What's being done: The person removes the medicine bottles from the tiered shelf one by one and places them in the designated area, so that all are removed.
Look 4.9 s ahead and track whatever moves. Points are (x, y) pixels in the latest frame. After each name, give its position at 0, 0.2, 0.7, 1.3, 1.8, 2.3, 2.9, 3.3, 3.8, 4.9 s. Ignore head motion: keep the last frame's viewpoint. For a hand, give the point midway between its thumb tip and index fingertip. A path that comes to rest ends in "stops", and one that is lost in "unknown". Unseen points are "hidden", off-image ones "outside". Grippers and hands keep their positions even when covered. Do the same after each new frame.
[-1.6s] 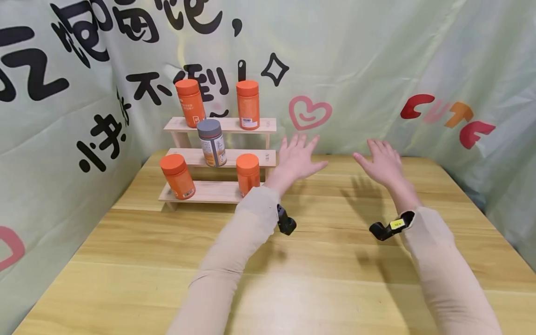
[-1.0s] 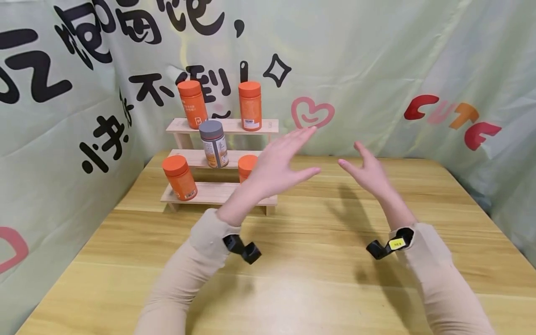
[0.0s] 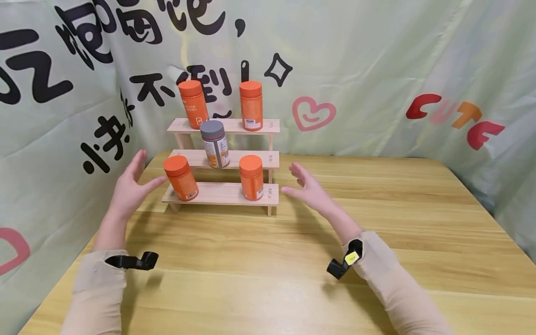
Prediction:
wooden three-tier shelf: (224, 161) (224, 161) (224, 162) (224, 161) (227, 162) (240, 163) (257, 166) (266, 168) stops
orange medicine bottle with barcode: (252, 106) (252, 106) (252, 106) (252, 106) (254, 107) (269, 108) (289, 110) (301, 112) stops
orange medicine bottle with white logo: (194, 104) (194, 104) (194, 104) (194, 105) (197, 105) (211, 106) (229, 107) (239, 108) (243, 109) (243, 109)
medicine bottle with gray lid: (215, 144) (215, 144) (215, 144) (215, 144) (218, 145) (233, 147) (253, 149) (263, 151) stops
left hand: (154, 162) (157, 172) (173, 191) (179, 191) (180, 191) (192, 193) (206, 195) (214, 197) stops
right hand: (291, 175) (282, 182) (276, 191) (276, 193) (278, 193) (292, 196) (311, 200) (322, 203) (327, 205) (342, 129)

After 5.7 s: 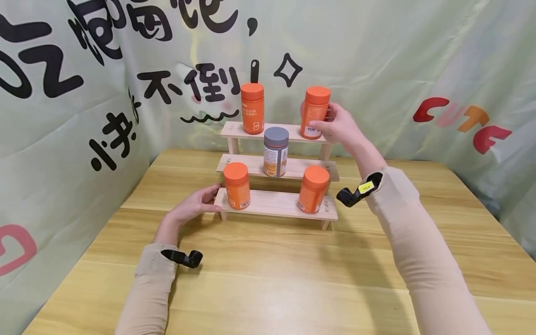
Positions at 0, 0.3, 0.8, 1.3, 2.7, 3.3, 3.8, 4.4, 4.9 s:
orange medicine bottle with barcode: (315, 114) (313, 114) (321, 114) (360, 115) (374, 164) (369, 172) stops
right hand: (319, 112) (318, 112) (327, 111) (365, 111) (381, 163) (375, 171) (375, 173) (380, 172) (390, 161)

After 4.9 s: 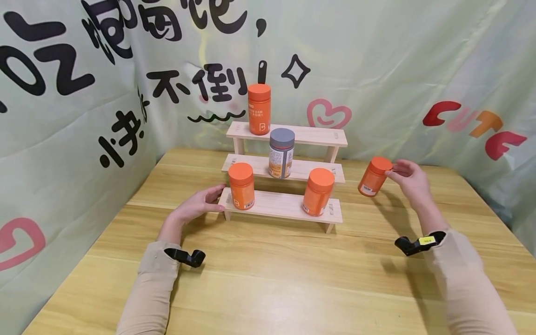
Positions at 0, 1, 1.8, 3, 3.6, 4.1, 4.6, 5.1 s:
orange medicine bottle with white logo: (260, 110) (260, 110) (260, 110) (260, 110) (260, 110) (259, 110) (260, 111) (279, 104)
right hand: (398, 165) (394, 120) (350, 91) (274, 88) (264, 96) (263, 99) (264, 102) (284, 94)

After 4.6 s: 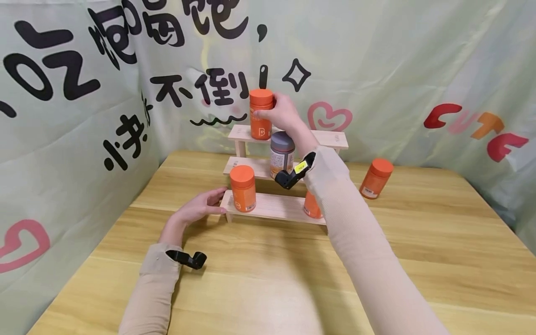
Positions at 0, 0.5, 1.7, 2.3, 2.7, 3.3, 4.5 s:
orange medicine bottle with white logo: (261, 114) (280, 108) (363, 112) (393, 122) (413, 132) (432, 153) (416, 184)
right hand: (265, 105) (284, 97) (372, 100) (401, 112) (420, 125) (441, 146) (426, 178)

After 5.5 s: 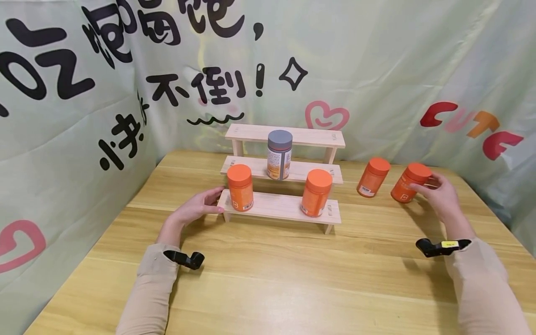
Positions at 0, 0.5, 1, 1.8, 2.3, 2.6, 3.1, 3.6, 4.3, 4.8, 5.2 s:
right hand: (424, 178) (437, 175) (438, 160) (387, 133) (356, 131) (337, 133) (310, 140) (289, 145) (283, 147) (286, 148) (293, 144)

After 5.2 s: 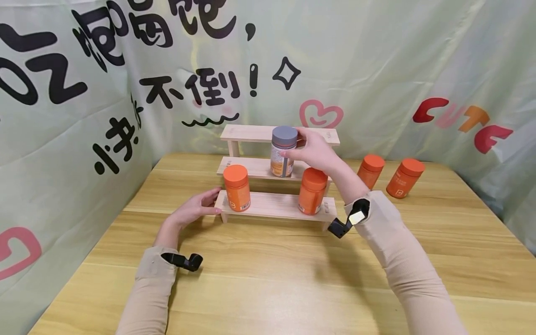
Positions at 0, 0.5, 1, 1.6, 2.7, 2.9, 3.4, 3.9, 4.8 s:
medicine bottle with gray lid: (283, 152) (303, 145) (334, 145) (380, 150) (406, 179) (403, 183) (399, 190) (397, 194) (396, 194)
right hand: (288, 143) (310, 137) (341, 133) (390, 139) (417, 171) (415, 176) (410, 182) (407, 186) (411, 186)

